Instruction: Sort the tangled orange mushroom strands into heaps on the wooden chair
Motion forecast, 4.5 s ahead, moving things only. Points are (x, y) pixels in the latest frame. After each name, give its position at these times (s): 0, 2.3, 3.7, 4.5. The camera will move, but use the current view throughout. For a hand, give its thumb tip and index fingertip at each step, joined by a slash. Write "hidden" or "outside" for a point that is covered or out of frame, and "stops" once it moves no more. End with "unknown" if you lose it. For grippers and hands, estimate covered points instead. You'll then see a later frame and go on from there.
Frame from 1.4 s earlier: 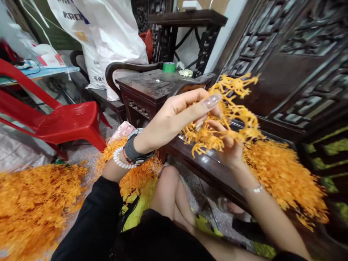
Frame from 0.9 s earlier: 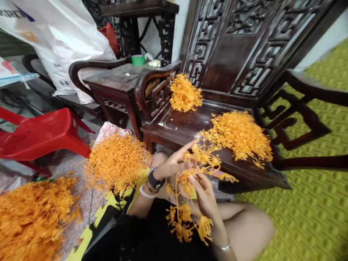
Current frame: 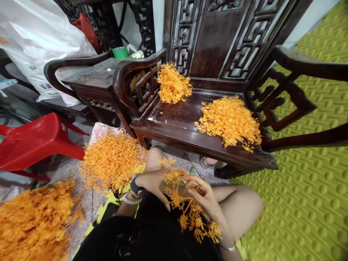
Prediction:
branching orange strand sprig: (186, 203) (171, 173) (162, 160) (158, 164)
left hand: (170, 210)/(187, 185) (175, 166)/(177, 177) (159, 159)/(161, 169) (159, 162)/(160, 168)
right hand: (187, 189)/(182, 179) (248, 165)/(242, 157) (311, 191)/(294, 198) (215, 176)/(218, 180)

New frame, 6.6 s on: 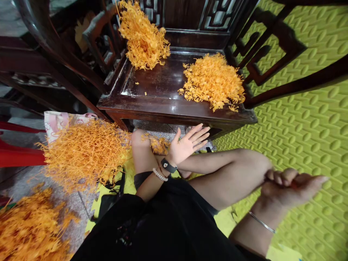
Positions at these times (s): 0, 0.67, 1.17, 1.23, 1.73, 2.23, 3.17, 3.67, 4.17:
branching orange strand sprig: (158, 144) (158, 144) (158, 144) (158, 144) (158, 144) (161, 143) (188, 155) (181, 152) (174, 150)
left hand: (179, 127)/(200, 124) (171, 127)/(190, 116) (186, 134)/(204, 136) (203, 141)/(215, 142) (190, 156)/(195, 156) (170, 156)/(171, 154) (157, 128)/(164, 129) unknown
right hand: (330, 179)/(298, 187) (290, 168)/(266, 175) (298, 172)/(267, 174) (311, 178)/(277, 179) (316, 177)/(293, 182) (248, 154)/(237, 160) (210, 133)/(203, 144) (234, 128)/(233, 134) (233, 70)/(234, 69)

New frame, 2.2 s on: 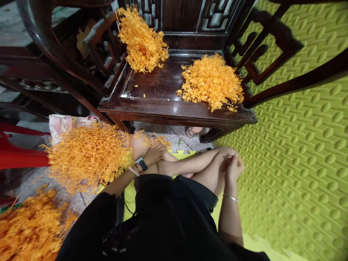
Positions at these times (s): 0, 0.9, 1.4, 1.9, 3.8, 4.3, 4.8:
branching orange strand sprig: (159, 143) (181, 153) (174, 151) (167, 148) (126, 199) (168, 226) (162, 141)
left hand: (169, 156)/(170, 155) (155, 129)/(162, 129) unknown
right hand: (248, 154)/(238, 161) (209, 134)/(202, 145) (232, 128)/(232, 134) (230, 70)/(231, 70) (170, 165)/(172, 165) unknown

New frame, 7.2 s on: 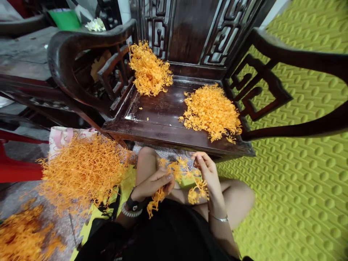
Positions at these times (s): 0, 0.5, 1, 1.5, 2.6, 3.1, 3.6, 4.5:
branching orange strand sprig: (177, 181) (175, 182) (177, 188) (181, 188) (192, 196) (197, 196) (162, 187) (174, 167)
left hand: (173, 172)/(168, 191) (174, 173)/(168, 191) (177, 175)/(169, 191) (178, 184)/(168, 201) (185, 194)/(173, 210) (189, 195)/(174, 212) (163, 179)/(155, 201) (168, 164)/(173, 166)
right hand: (198, 154)/(194, 157) (194, 169)/(173, 162) (179, 165)/(182, 174) (200, 161)/(202, 177) unknown

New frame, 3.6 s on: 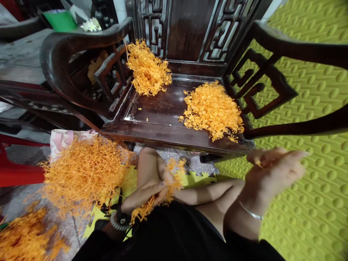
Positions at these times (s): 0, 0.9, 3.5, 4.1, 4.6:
branching orange strand sprig: (162, 190) (175, 170) (167, 179) (171, 187) (173, 203)
left hand: (163, 182)/(156, 205) (168, 166)/(173, 168) (155, 177)/(158, 177) (172, 172)/(167, 183) (186, 190)/(177, 201)
right hand: (310, 138)/(273, 158) (201, 162)/(185, 148) (215, 104)/(212, 104) (183, 163)/(172, 145) (217, 155)/(213, 177)

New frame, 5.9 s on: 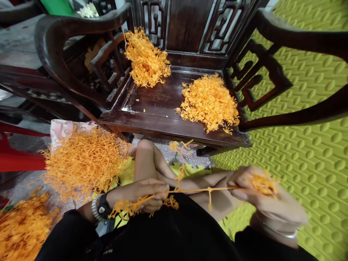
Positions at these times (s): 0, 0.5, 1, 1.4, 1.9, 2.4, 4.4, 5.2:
branching orange strand sprig: (166, 192) (163, 192) (160, 173) (161, 168) (159, 168) (170, 178) (147, 174) (120, 213)
left hand: (170, 187)/(159, 199) (164, 191)/(151, 202) (158, 167)/(148, 177) (163, 158)/(152, 169) (165, 158)/(156, 168) unknown
right hand: (228, 190)/(234, 185) (268, 175)/(278, 207) (262, 108)/(246, 130) (215, 92)/(226, 83) (198, 114)/(199, 103) (191, 153)/(179, 157) (231, 92)/(230, 87) (178, 211)/(183, 207)

